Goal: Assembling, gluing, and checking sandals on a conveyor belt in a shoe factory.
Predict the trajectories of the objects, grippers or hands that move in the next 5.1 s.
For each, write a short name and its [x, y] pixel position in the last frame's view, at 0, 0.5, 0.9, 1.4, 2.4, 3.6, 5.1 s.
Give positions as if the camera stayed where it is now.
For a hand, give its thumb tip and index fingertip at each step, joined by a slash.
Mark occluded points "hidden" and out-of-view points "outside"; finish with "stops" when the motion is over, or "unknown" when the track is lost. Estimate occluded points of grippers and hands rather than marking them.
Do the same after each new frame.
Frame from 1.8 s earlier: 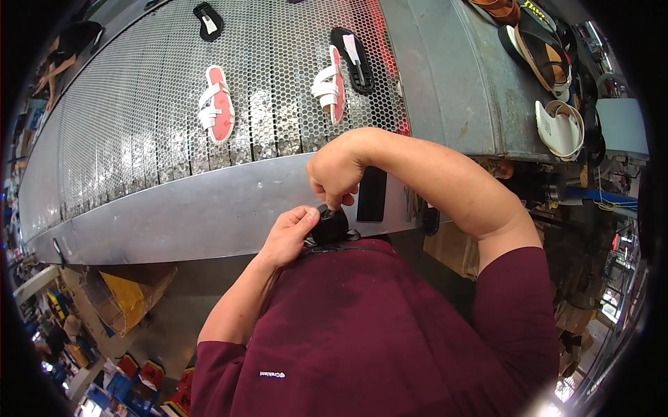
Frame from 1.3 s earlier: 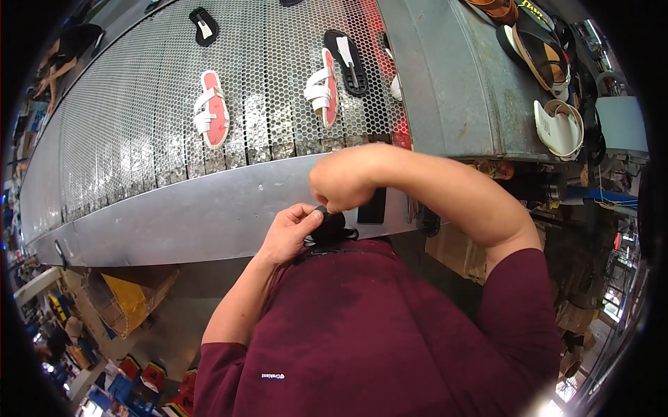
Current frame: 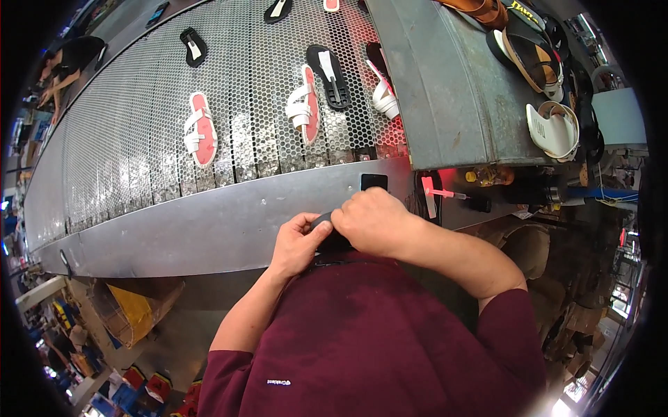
black buckle sandal: [331, 238] [335, 237] [343, 232] [346, 228] [364, 227] [384, 234] [399, 218]
thin metal hand tool: hidden hidden [350, 219] [361, 213] [372, 212] hidden [439, 199]
left hand: [325, 217]/[326, 222] [326, 213]/[329, 224] [331, 210]/[334, 221] [329, 208]/[333, 215] [352, 206]/[354, 218] [378, 212]/[376, 221] [381, 194]/[384, 203]
right hand: [349, 227]/[354, 223] [359, 238]/[362, 234] [366, 225]/[373, 221] [373, 218]/[385, 215] [383, 219]/[392, 218] [398, 234]/[412, 219] [437, 208]/[448, 202]

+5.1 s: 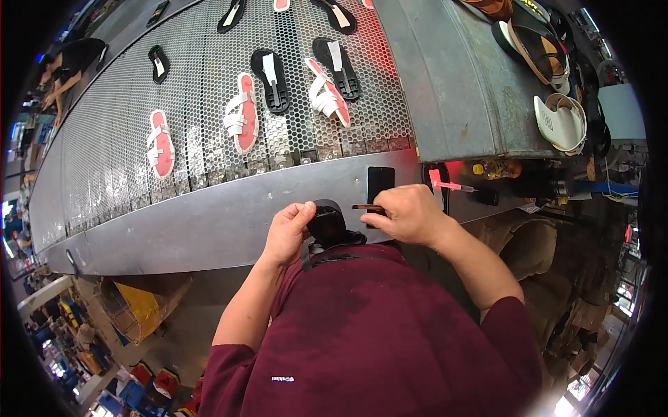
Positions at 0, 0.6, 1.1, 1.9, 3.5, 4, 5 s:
black buckle sandal: [330, 228] [287, 210] [319, 198] [586, 54] hidden hidden hidden
thin metal hand tool: [371, 207] [460, 212] [459, 198] [462, 205] hidden hidden hidden
white sandal upper with pink underside: [160, 145] [160, 145] [160, 145] [160, 145] [160, 145] [160, 145] [217, 203]
left hand: [308, 202]/[313, 212] [229, 184]/[248, 181] [222, 159]/[260, 143] unknown
right hand: [368, 219]/[385, 210] [458, 216]/[459, 211] [460, 206]/[462, 205] [466, 240]/[469, 234] [418, 241]/[419, 234] [329, 254]/[333, 243] [243, 181]/[224, 164]

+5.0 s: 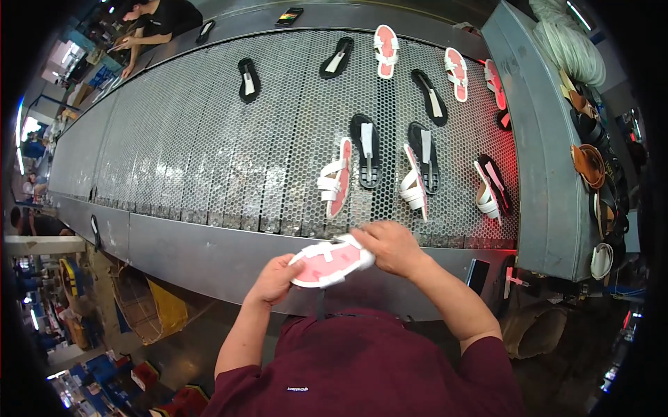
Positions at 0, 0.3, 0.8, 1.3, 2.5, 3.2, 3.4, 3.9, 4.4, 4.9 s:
white sandal upper with pink underside: [330, 263] [288, 279] [168, 246] [174, 246] [175, 253] stops
white sandal upper with pink underside: [336, 178] [336, 178] [336, 178] [330, 173] [281, 236] [379, 260] [401, 261] [388, 265] [387, 252] [392, 251]
black sole with grey strip: [365, 150] [365, 150] [365, 150] [365, 150] [357, 148] [385, 259] [385, 259] [386, 231] [416, 202] [420, 200]
left hand: [301, 260]/[308, 264] [260, 279]/[265, 286] [170, 274]/[165, 267] [185, 277]/[170, 270] [280, 260]/[288, 260] [374, 289]/[378, 286] [352, 258]/[342, 243] [348, 220]/[340, 218] [372, 222]/[373, 211] [385, 227]/[385, 214]
right hand: [371, 252]/[358, 231] [330, 283]/[321, 259] [340, 230]/[365, 202] [354, 197]/[357, 190] [355, 187]/[377, 168] [380, 271]/[372, 265] [399, 278]/[394, 272] [390, 280]/[386, 276] [386, 276]/[382, 273] [393, 275]/[389, 271]

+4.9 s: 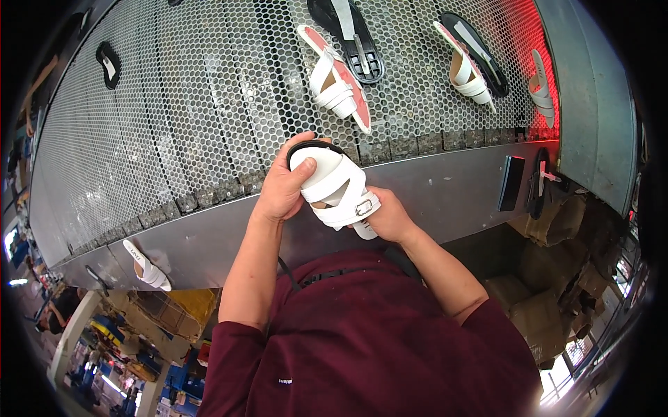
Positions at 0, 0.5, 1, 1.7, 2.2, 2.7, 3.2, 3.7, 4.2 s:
white sandal upper with pink underside: [335, 191] [341, 187] [344, 190] [351, 206] [365, 200] [378, 189] [364, 186] [365, 183] [386, 181]
black sole with grey strip: [315, 165] [343, 157] [368, 160] [409, 199] [444, 207] [450, 209] [447, 210] [462, 206] [516, 211]
left hand: [314, 159]/[312, 134] [322, 156]/[321, 135] [330, 162]/[328, 147] [334, 185]/[329, 175] [348, 179]/[346, 170] [346, 186]/[346, 184] [326, 198]/[316, 186] [400, 201]/[413, 180] [410, 203]/[423, 177]
right hand: [352, 207]/[346, 203] [357, 205]/[353, 203] [360, 205]/[358, 203] [368, 215]/[373, 211] [383, 204]/[387, 203] [394, 194]/[393, 194] [405, 192]/[405, 190] [410, 192]/[411, 187] [424, 201]/[430, 170]

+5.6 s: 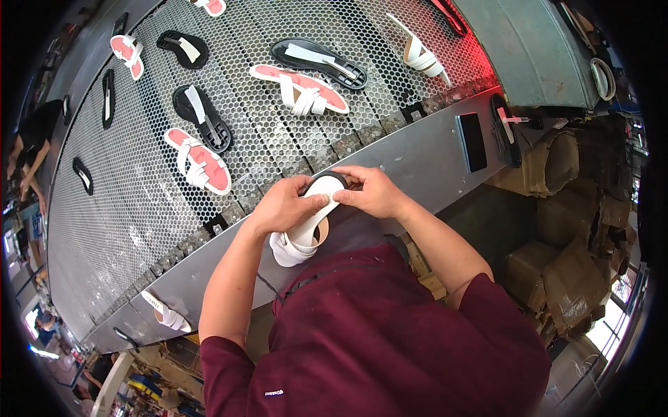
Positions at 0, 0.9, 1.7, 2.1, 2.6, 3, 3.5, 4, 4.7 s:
white sandal upper with pink underside: [308, 220] [326, 198] [328, 188] [309, 178] [310, 177] [317, 172] [269, 20] [243, 7] [243, 7]
black sole with grey strip: [315, 203] [325, 193] [328, 188] [309, 178] [309, 179] [318, 174] [271, 23] [244, 9] [244, 9]
white sandal upper with pink underside: [197, 162] [197, 162] [197, 162] [197, 162] [197, 162] [197, 162] [197, 162] [248, 182] [379, 182]
left hand: [326, 200]/[317, 193] [314, 159]/[315, 158] [319, 193]/[325, 189] [297, 186]/[304, 180] [303, 187]/[310, 178] [313, 179]/[318, 171] [226, 191]/[209, 199] [225, 212]/[228, 205] [193, 91]/[165, 103]
right hand: [335, 193]/[331, 176] [333, 192]/[328, 193] [345, 178]/[335, 179] [344, 210]/[336, 212] [343, 202]/[337, 203] [345, 208]/[335, 205] [286, 53]/[283, 56] [303, 163]/[265, 144] [401, 198]/[397, 192]

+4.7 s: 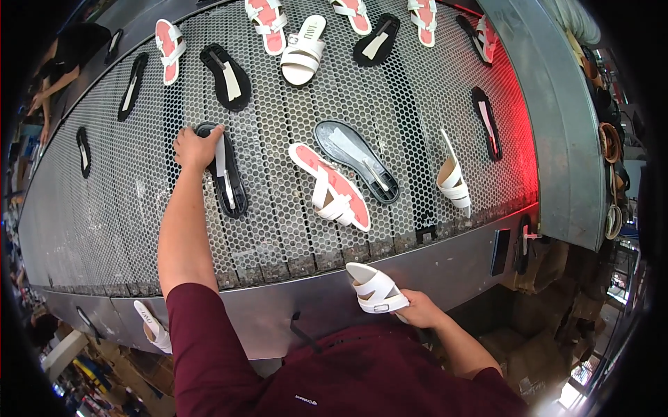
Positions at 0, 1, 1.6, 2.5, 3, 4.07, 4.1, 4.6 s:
white sandal upper with pink underside: [378, 291] [388, 272] [360, 310] [382, 312] [390, 311] [406, 308] [406, 308] [413, 303]
black sole with grey strip: [222, 170] [351, 289] [362, 281] [381, 280] [390, 279] [409, 276] [409, 276] [417, 271]
left hand: [221, 132]/[189, 131] [323, 254]/[329, 253] [343, 261]/[348, 255] [374, 261]/[361, 248] [380, 266]/[368, 255] [396, 263]/[395, 255] [397, 262]/[396, 255] [404, 261]/[405, 255]
right hand: [393, 309]/[390, 301] [394, 291]/[389, 278] [375, 302]/[379, 292] [390, 306]/[387, 296] [395, 305]/[390, 295] [409, 301]/[407, 293] [409, 301]/[408, 293] [415, 299]/[413, 291]

